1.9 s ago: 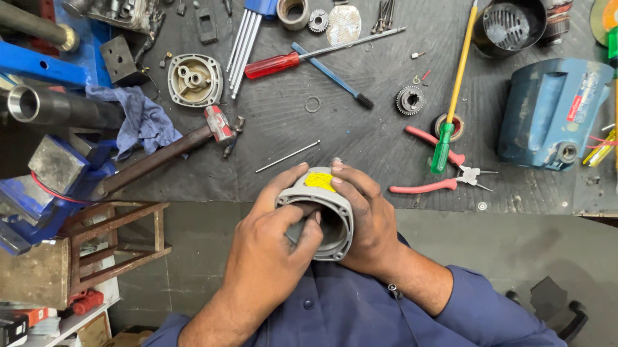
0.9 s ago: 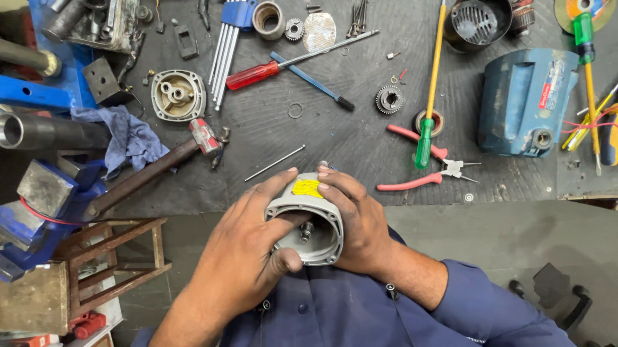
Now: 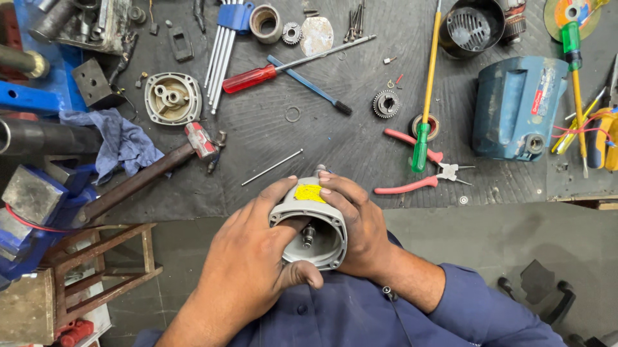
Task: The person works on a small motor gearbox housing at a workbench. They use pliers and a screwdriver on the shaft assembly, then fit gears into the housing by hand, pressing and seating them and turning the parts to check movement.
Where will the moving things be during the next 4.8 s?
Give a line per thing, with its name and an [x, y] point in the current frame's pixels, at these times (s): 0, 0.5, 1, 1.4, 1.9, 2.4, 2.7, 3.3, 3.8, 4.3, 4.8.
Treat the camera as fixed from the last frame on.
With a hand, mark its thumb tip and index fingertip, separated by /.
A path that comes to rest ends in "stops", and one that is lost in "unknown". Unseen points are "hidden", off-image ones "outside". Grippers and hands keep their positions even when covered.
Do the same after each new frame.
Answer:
grey gearbox housing with yellow label: [309, 227] [314, 222] [318, 234] [329, 222] [337, 207] [327, 198] [324, 199] [325, 202] [326, 200] [334, 196] [335, 198]
large dark steel gear: [386, 103] [386, 103] [386, 103] [386, 103] [348, 79] [307, 223] [313, 216] [317, 218] [318, 213] [323, 209] [328, 205]
left hand: [329, 284]/[303, 217] [327, 279]/[307, 211] [271, 242]/[300, 204] [367, 132]/[390, 82] [352, 101]/[356, 70] [310, 241]/[300, 194] [315, 241]/[307, 191] [315, 236]/[311, 205] [313, 235]/[301, 216] [306, 222]/[315, 209] [311, 215]/[296, 152]
right hand: [301, 234]/[324, 192] [304, 234]/[329, 183] [317, 231]/[330, 193] [318, 230]/[344, 181] [325, 214]/[346, 166] [318, 205]/[337, 156] [318, 208]/[336, 158] [315, 211]/[334, 160] [317, 209]/[332, 159] [322, 209]/[336, 156] [337, 231]/[346, 152]

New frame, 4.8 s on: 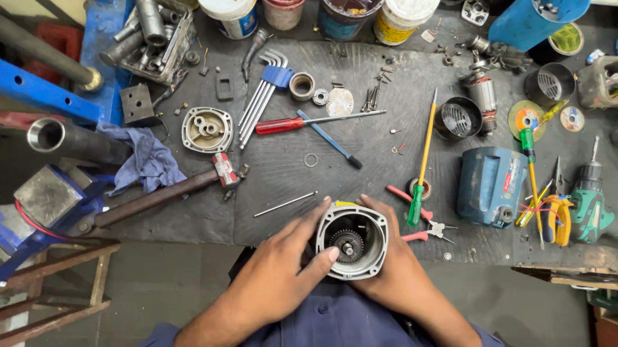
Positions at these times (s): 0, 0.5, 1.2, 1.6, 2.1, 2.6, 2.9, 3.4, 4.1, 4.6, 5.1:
grey gearbox housing with yellow label: [351, 241] [347, 250] [351, 242] [347, 243] [346, 247] [343, 238] [344, 220] [341, 221] [326, 227] [322, 241] [321, 246]
large dark steel gear: [346, 246] [339, 253] [343, 244] [342, 244] [338, 241] [336, 232] [337, 218] [334, 221] [319, 223] [314, 232] hidden
left hand: [333, 253]/[324, 197] [327, 261]/[325, 204] [331, 251]/[338, 198] [328, 251]/[333, 199] [329, 257]/[332, 205] [325, 242]/[327, 196] [340, 252]/[313, 179] [336, 262]/[315, 170] [315, 249]/[308, 169] [315, 255]/[324, 188] [312, 265]/[308, 236]
right hand: [344, 273]/[360, 203] [349, 266]/[348, 206] [363, 253]/[353, 201] [362, 254]/[348, 202] [358, 261]/[346, 203] [358, 256]/[351, 198] [374, 227]/[367, 200] [379, 224]/[365, 216] [357, 252]/[363, 242] [352, 251]/[359, 247] [352, 259]/[366, 253]

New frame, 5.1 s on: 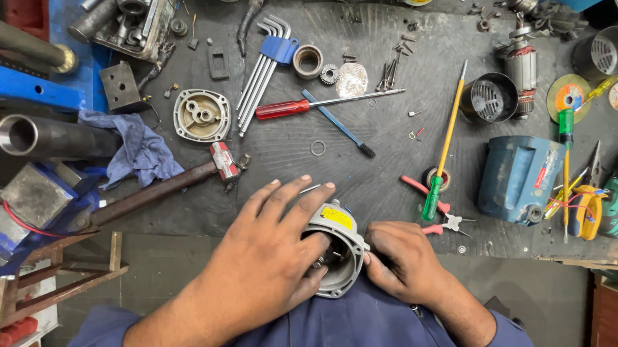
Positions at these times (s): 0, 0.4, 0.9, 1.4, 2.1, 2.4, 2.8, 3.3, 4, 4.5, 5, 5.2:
grey gearbox housing with yellow label: [330, 249] [331, 252] [329, 252] [329, 251] [326, 254] [322, 251] [320, 252] [318, 251] [355, 212] [350, 241] [343, 258] [352, 251]
large dark steel gear: hidden hidden hidden hidden hidden hidden hidden hidden [343, 215] [340, 235] [336, 244] [344, 237]
left hand: [321, 275]/[317, 245] [321, 276]/[324, 239] [314, 278]/[323, 243] [318, 274]/[319, 236] [301, 277]/[310, 241] [303, 266]/[308, 237] [301, 270]/[307, 246] [302, 277]/[309, 241] [341, 256]/[343, 159] [340, 277]/[355, 188] [328, 286]/[368, 213] [335, 282]/[373, 217]
right hand: [362, 259]/[378, 252] [361, 263]/[381, 259] [361, 264]/[380, 260] [362, 261]/[380, 260] [355, 266]/[375, 261] [352, 266]/[367, 261] [351, 269]/[369, 265] [353, 269]/[369, 263] [380, 248]/[382, 224] [370, 271]/[384, 250] [353, 291]/[369, 275] [356, 291]/[375, 284]

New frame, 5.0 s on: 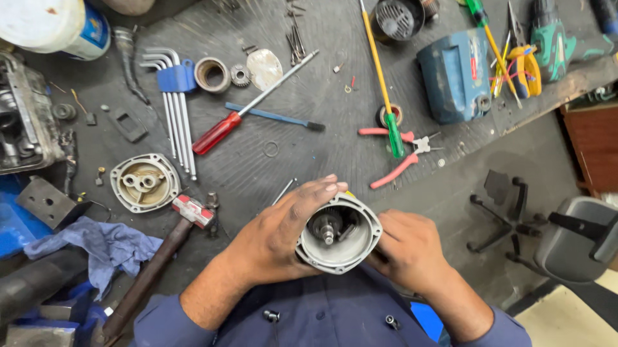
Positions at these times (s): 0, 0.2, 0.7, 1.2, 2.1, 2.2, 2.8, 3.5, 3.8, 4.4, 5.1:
grey gearbox housing with yellow label: [339, 233] [343, 223] [354, 172] [349, 212] [357, 196] [363, 199] [364, 252] [355, 218] [350, 227] [350, 222] [368, 222]
large dark steel gear: [326, 225] [329, 215] [339, 176] [337, 203] [344, 195] [347, 201] [350, 253] [345, 211] [339, 217] [339, 212] [356, 221]
left hand: [337, 266]/[334, 190] [341, 260]/[340, 192] [302, 185]/[305, 160] [314, 225]/[300, 217] [305, 210]/[298, 188] [315, 216]/[304, 184] [337, 237]/[323, 214] [325, 253]/[315, 238] [321, 263]/[310, 250] [319, 259]/[307, 253] [336, 235]/[316, 197]
right hand: [364, 251]/[370, 232] [366, 250]/[378, 236] [366, 238]/[387, 108] [345, 254]/[364, 154] [359, 249]/[359, 152] [366, 264]/[367, 159] [392, 331]/[372, 209] [368, 268]/[344, 176] [365, 268]/[336, 183] [364, 266]/[337, 177] [379, 284]/[366, 173]

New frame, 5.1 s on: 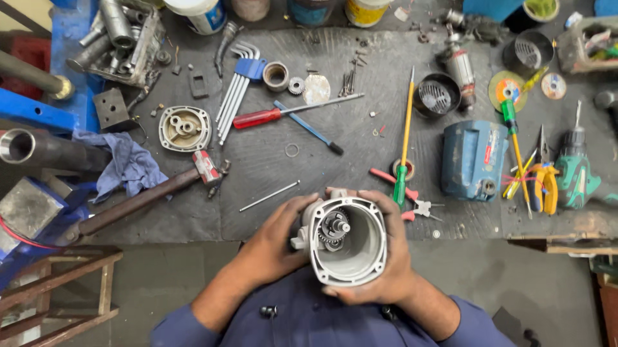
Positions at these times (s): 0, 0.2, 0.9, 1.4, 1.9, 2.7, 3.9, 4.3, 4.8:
grey gearbox housing with yellow label: [345, 240] [358, 266] [349, 277] [340, 290] [346, 282] [339, 246] [331, 231] [315, 246] [305, 252]
large dark steel gear: [334, 227] [343, 248] [345, 255] [341, 270] [346, 258] [339, 228] [324, 223] [314, 232] [310, 236]
left hand: [314, 247]/[311, 201] [327, 252]/[324, 208] [301, 233]/[297, 214] [286, 235]/[298, 225] [294, 236]/[301, 221] [290, 242]/[291, 268] [292, 248]/[284, 241] [277, 266]/[271, 253] [269, 277]/[259, 261]
right hand: [329, 296]/[359, 191] [352, 339]/[379, 207] outside/[385, 213] outside/[380, 228] outside/[385, 221] [329, 296]/[355, 196] [319, 279]/[343, 187] [308, 292]/[326, 200] [301, 298]/[315, 204]

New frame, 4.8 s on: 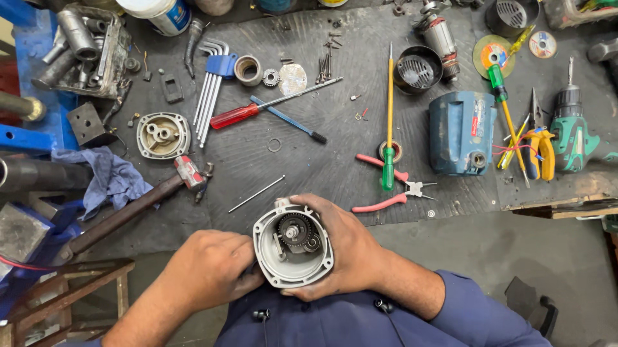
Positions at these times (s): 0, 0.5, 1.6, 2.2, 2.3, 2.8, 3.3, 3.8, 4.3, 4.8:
grey gearbox housing with yellow label: [293, 246] [303, 227] [320, 233] [332, 247] [331, 240] [327, 224] [314, 257] [318, 246] [318, 236] [328, 238]
large dark steel gear: [295, 229] [301, 216] [313, 220] [320, 237] [321, 231] [317, 217] [310, 251] [314, 236] [313, 228] [321, 227]
left hand: [261, 275]/[248, 260] [261, 250]/[263, 240] [282, 246]/[273, 234] [286, 243]/[282, 243] [282, 247]/[275, 224] [287, 232]/[283, 224] [276, 246]/[279, 240] [272, 237]/[283, 226] [275, 230]/[282, 216] [293, 240]/[282, 225]
right hand: [292, 293]/[295, 196] [299, 277]/[309, 181] [314, 282]/[324, 184] [315, 292]/[332, 220] [316, 282]/[331, 213] [308, 259]/[319, 201] [323, 271]/[319, 237] [336, 243]/[333, 228] [333, 246]/[331, 220] [339, 238]/[343, 225]

